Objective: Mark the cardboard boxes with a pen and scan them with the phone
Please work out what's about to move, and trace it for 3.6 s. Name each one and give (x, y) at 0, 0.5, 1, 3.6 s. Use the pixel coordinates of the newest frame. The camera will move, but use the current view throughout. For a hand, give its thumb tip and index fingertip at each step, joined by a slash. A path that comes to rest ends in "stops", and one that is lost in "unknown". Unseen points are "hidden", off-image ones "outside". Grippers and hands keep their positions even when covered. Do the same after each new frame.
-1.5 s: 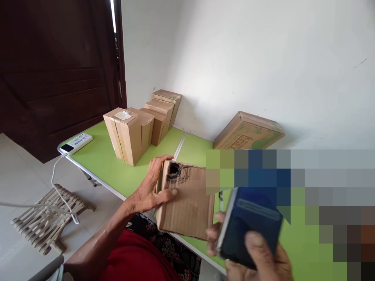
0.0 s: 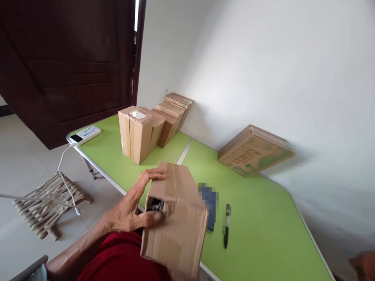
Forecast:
plain cardboard box with a corner hole: (175, 219) (128, 164) (118, 149) (118, 149)
green-printed cardboard box: (255, 151) (255, 151) (255, 151) (252, 173)
left hand: (162, 217)/(166, 180) (113, 180)/(112, 164) unknown

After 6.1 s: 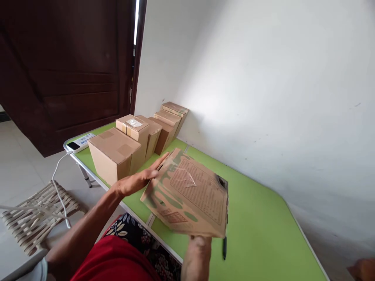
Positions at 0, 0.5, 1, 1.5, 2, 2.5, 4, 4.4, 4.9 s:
green-printed cardboard box: (189, 194) (190, 200) (190, 195) (193, 194) (195, 195) (196, 214) (197, 206) (198, 212) (194, 216)
black and clear pen: (224, 245) (224, 245) (224, 245) (224, 245) hidden hidden (226, 226) (322, 263) (255, 218)
left hand: (159, 172)/(171, 157) (161, 198)/(157, 173) (170, 212)/(157, 184) (174, 182)/(173, 175) (195, 170)/(194, 152) (206, 169)/(197, 151) (187, 162)/(190, 160) (195, 187)/(190, 161) (197, 193)/(191, 163)

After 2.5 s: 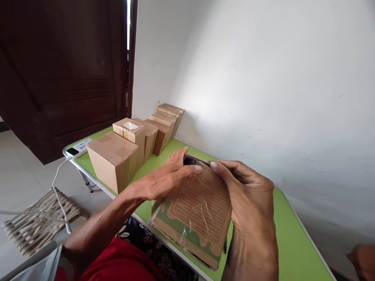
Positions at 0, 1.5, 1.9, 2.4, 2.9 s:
green-printed cardboard box: (192, 209) (193, 202) (194, 208) (191, 211) (190, 214)
black and clear pen: hidden (227, 223) (310, 247) (236, 202) (239, 204)
left hand: (198, 165)/(191, 149) (181, 161)/(185, 159) (190, 184)/(185, 160) (192, 189)/(186, 161) (190, 191)/(186, 164)
right hand: (208, 163)/(211, 164) (225, 230)/(227, 235) (265, 216)/(261, 222) (204, 187)/(206, 185) (206, 189)/(208, 187)

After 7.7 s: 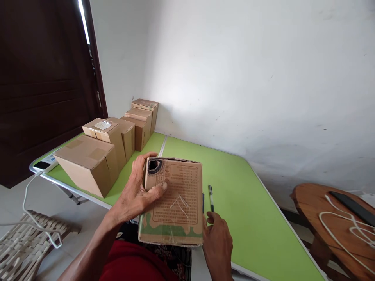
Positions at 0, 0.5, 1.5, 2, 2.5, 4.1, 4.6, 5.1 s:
plain cardboard box with a corner hole: (87, 164) (87, 164) (87, 164) (87, 164) (87, 164) (163, 180) (165, 172) (172, 181)
green-printed cardboard box: (172, 201) (161, 183) (224, 143) (219, 134) (213, 136) stops
left hand: (165, 182)/(158, 158) (150, 181)/(149, 160) (205, 155)/(198, 143) (204, 148)/(199, 144) (180, 149)/(170, 129) (119, 153)/(140, 151) (140, 149)/(148, 150) (162, 171)/(162, 149)
right hand: (198, 211)/(198, 215) (192, 189)/(174, 188) (217, 158)/(226, 155) unknown

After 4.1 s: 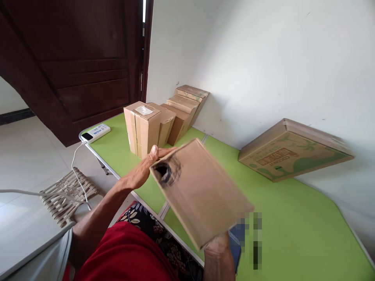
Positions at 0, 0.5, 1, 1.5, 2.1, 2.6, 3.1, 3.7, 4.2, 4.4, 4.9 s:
plain cardboard box with a corner hole: (199, 191) (206, 183) (211, 197) (209, 209) (218, 192) (210, 190) (203, 197) (207, 198) (205, 190) (202, 187) (205, 190)
black and clear pen: (257, 242) (257, 242) (257, 242) (257, 242) (257, 242) (295, 249) (316, 239) (326, 239) outside (277, 237) (260, 255)
left hand: (157, 147)/(178, 149) (185, 149)/(190, 149) (206, 184)/(209, 153) (224, 182)/(229, 161) (224, 166)/(227, 160) (223, 172)/(216, 158) (214, 193)/(218, 159) (216, 196)/(217, 158) (205, 183)/(202, 154) (202, 179)/(198, 153) (205, 183)/(200, 155)

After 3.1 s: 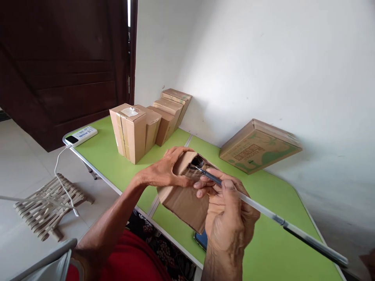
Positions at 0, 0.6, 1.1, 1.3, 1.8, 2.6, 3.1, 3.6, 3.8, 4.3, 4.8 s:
plain cardboard box with a corner hole: (186, 191) (189, 191) (188, 184) (185, 181) (189, 185) (187, 187) (165, 176) (164, 178) (176, 187) (181, 187) (177, 187)
smartphone: (201, 239) (201, 239) (201, 239) (201, 239) (201, 239) (253, 237) (177, 193) (179, 195) (213, 210) (203, 220) (197, 220)
black and clear pen: (264, 211) (267, 209) (318, 211) (248, 219) (235, 237) stops
left hand: (193, 185)/(196, 155) (195, 187)/(196, 154) (185, 177)/(183, 152) (182, 174)/(180, 151) (185, 176)/(182, 152) (183, 180)/(180, 154) (176, 184)/(180, 155) (179, 186)/(181, 156) (178, 182)/(178, 154) (174, 179)/(174, 153) (172, 180)/(171, 153)
right hand: (221, 176)/(209, 171) (219, 176)/(217, 181) (268, 197)/(265, 202) (248, 229)/(244, 236) (219, 230)/(230, 243) (242, 246)/(236, 228) (170, 214)/(175, 183) (172, 217)/(173, 189) (216, 222)/(203, 208) (201, 218)/(200, 225) (201, 220)/(203, 230)

